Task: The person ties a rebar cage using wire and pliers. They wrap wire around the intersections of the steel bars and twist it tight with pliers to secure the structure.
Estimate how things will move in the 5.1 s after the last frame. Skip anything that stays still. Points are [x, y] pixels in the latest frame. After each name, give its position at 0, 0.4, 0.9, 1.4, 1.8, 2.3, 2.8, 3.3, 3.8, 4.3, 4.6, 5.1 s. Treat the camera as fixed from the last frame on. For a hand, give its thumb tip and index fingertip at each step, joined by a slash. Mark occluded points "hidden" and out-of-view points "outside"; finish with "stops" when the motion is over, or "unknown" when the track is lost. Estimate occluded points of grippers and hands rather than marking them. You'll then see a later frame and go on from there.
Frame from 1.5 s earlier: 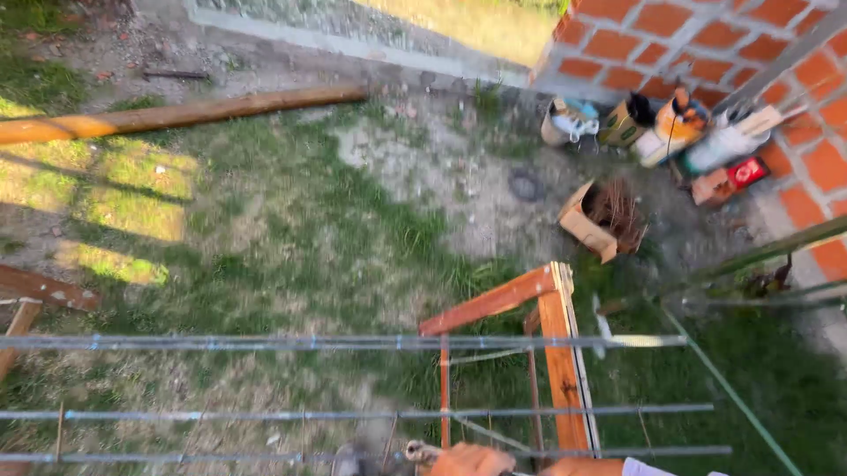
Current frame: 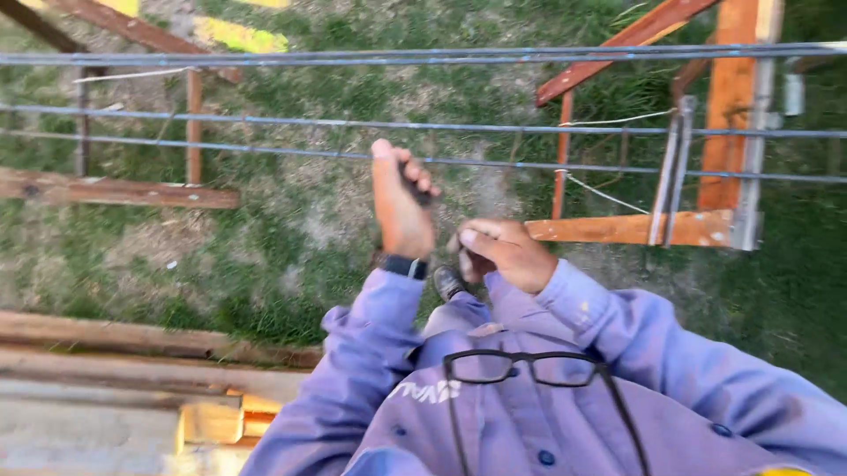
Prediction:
coil of dark tie wire: [414, 185] [407, 249] [422, 308] [451, 301] [482, 301] [456, 277] [403, 223] [400, 227] [397, 230] [364, 256] [377, 246] [420, 215]
left hand: [371, 147]/[404, 159] [387, 217]/[390, 224] [421, 301]/[429, 301] [478, 295]/[463, 302] [497, 303]/[460, 323] [461, 284]/[449, 287] [391, 166]/[390, 188] [391, 164]/[393, 178] [390, 174]/[391, 194] [376, 190]/[382, 209] [383, 185]/[392, 176] [438, 145]/[438, 157]
right hand: [467, 234]/[456, 237] [480, 273]/[472, 281] [527, 285]/[521, 293] [565, 266]/[559, 278] [564, 266]/[564, 276] [531, 223]/[526, 233] [465, 102]/[470, 106] [437, 123]/[459, 147] [439, 131]/[455, 149] [435, 133]/[452, 150] [435, 138]/[445, 142] [436, 144]/[440, 144]

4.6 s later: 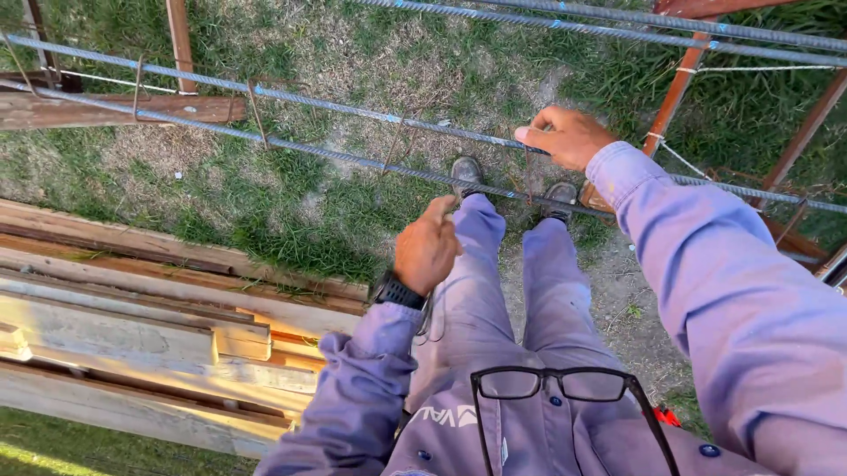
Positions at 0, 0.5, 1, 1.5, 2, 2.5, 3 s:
coil of dark tie wire: [434, 311] [488, 258] [521, 152] [530, 141] [522, 157] stops
left hand: [447, 224]/[458, 201] [529, 162]/[523, 168] [525, 162]/[523, 177] [526, 162]/[525, 177] [522, 162]/[519, 176] [524, 161]/[522, 175] [524, 181]/[518, 176]
right hand: [524, 139]/[534, 138] [520, 137]/[523, 131] [521, 141]/[529, 135] [552, 107]/[531, 126] [535, 168]/[531, 142] [530, 160]/[530, 149] [534, 165]/[537, 152]

